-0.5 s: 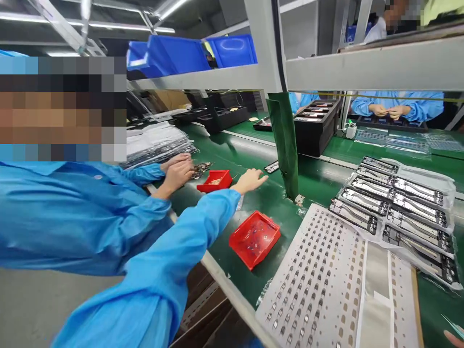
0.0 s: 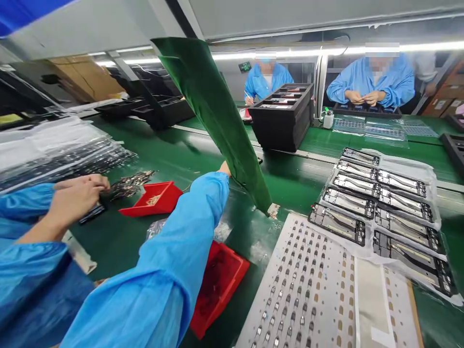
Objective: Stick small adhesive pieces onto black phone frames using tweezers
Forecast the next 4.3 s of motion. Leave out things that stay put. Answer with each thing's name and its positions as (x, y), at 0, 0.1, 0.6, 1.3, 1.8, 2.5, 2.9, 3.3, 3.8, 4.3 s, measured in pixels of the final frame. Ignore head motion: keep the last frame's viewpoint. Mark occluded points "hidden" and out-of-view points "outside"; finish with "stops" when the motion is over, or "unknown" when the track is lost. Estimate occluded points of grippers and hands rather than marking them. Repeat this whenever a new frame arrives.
black phone frame: (240, 224) (242, 240) outside outside outside outside outside outside outside outside
teal tweezers: hidden hidden outside (357, 322) (365, 344) outside (339, 334) (325, 311) (325, 310) (383, 342)

